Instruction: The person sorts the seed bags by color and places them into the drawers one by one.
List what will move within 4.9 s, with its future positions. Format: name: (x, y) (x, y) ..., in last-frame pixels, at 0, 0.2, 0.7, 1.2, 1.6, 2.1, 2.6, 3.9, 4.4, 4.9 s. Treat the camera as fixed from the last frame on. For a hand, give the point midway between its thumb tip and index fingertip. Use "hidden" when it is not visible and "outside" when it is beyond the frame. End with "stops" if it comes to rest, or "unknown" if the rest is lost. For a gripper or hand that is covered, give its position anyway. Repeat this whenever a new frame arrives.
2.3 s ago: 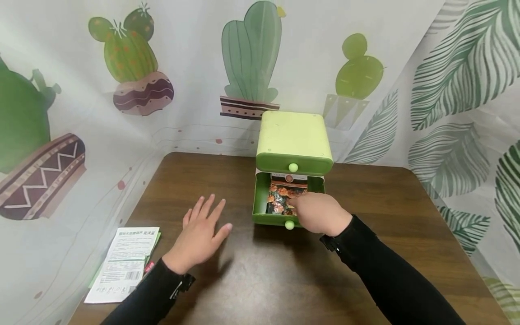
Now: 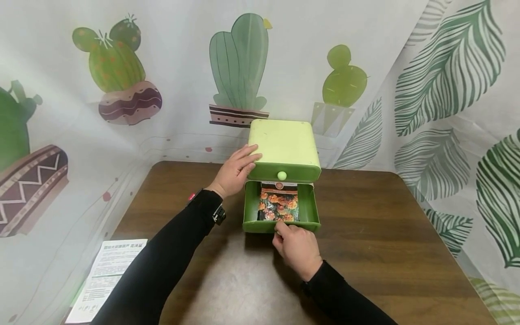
green middle drawer: (281, 209) (281, 208) (281, 204) (280, 198) (280, 195) (280, 192) stops
right hand: (276, 235) (277, 233) (275, 222) (273, 210) (273, 202) (272, 197) (271, 193) (269, 209) stops

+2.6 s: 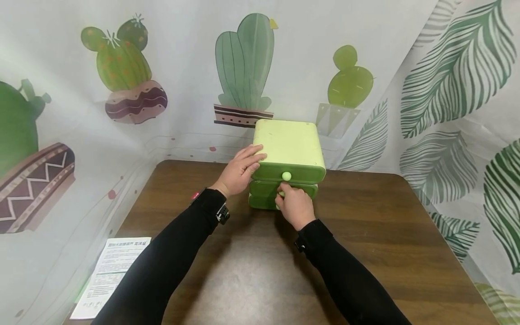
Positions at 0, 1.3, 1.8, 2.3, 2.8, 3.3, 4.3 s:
green bottom drawer: (270, 203) (270, 203) (282, 202) (282, 204) (282, 207) (283, 210) (283, 218)
right hand: (275, 194) (273, 209) (271, 208) (272, 210) (273, 215) (273, 223) (273, 238)

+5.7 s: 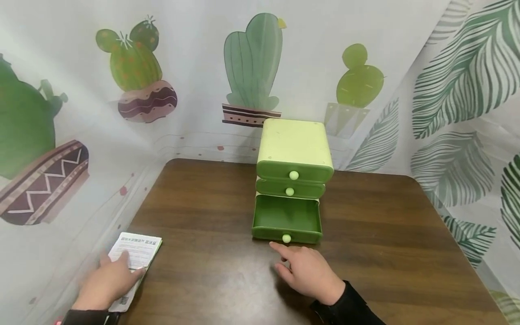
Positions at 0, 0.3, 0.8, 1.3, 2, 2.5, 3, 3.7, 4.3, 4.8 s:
green vegetable seed packet with white back: (130, 266) (131, 267) (162, 264) (207, 265) (266, 281) (278, 280) (277, 278) (277, 279) (277, 276) (275, 258)
left hand: (134, 262) (134, 262) (166, 262) (213, 270) (272, 287) (282, 290) (265, 291) (262, 295) (261, 283) (256, 258)
right hand: (270, 254) (270, 257) (269, 258) (274, 260) (275, 269) (278, 270) (283, 281) (284, 291) (283, 286) (287, 257)

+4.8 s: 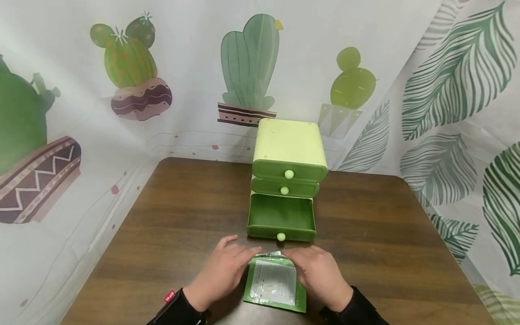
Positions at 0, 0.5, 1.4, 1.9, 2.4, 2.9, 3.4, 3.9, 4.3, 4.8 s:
green vegetable seed packet with white back: (271, 255) (271, 263) (270, 259) (271, 254) (276, 246) (283, 213) (277, 214) (276, 206) stops
left hand: (252, 255) (244, 235) (244, 245) (248, 242) (238, 231) (208, 206) (200, 204) unknown
right hand: (283, 254) (279, 252) (279, 252) (285, 260) (305, 245) (302, 216) (285, 217) (281, 221) (278, 222) (275, 221)

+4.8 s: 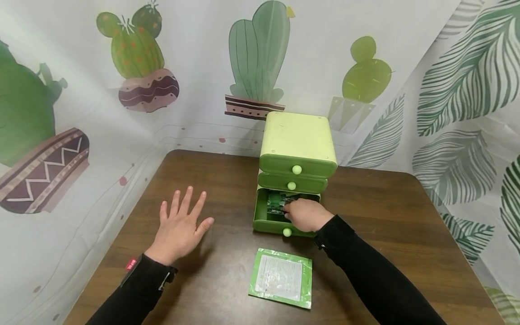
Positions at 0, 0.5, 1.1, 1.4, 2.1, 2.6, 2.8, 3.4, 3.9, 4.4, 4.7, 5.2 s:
green vegetable seed packet with white back: (282, 204) (282, 208) (285, 222) stops
pink flower seed packet with green-edged back: (280, 278) (280, 278) (280, 278) (280, 278) (280, 278) (277, 279) (278, 279) (279, 275) (280, 261) (278, 255) (277, 242) (277, 253)
right hand: (282, 217) (283, 220) (275, 216) (273, 223) (273, 258) (274, 280) (277, 285) (284, 283) (285, 260) (287, 253) (288, 247) (282, 251)

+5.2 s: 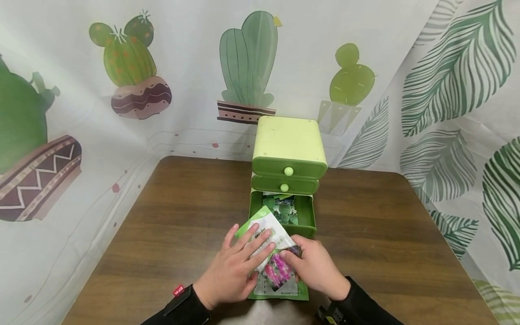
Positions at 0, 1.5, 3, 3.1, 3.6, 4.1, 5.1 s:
pink flower seed packet with green-edged back: (271, 249) (270, 268) (275, 204) (274, 205) (275, 203) (275, 203) (277, 207)
right hand: (277, 251) (271, 266) (282, 210) (278, 211) (275, 212) (273, 212) (278, 217)

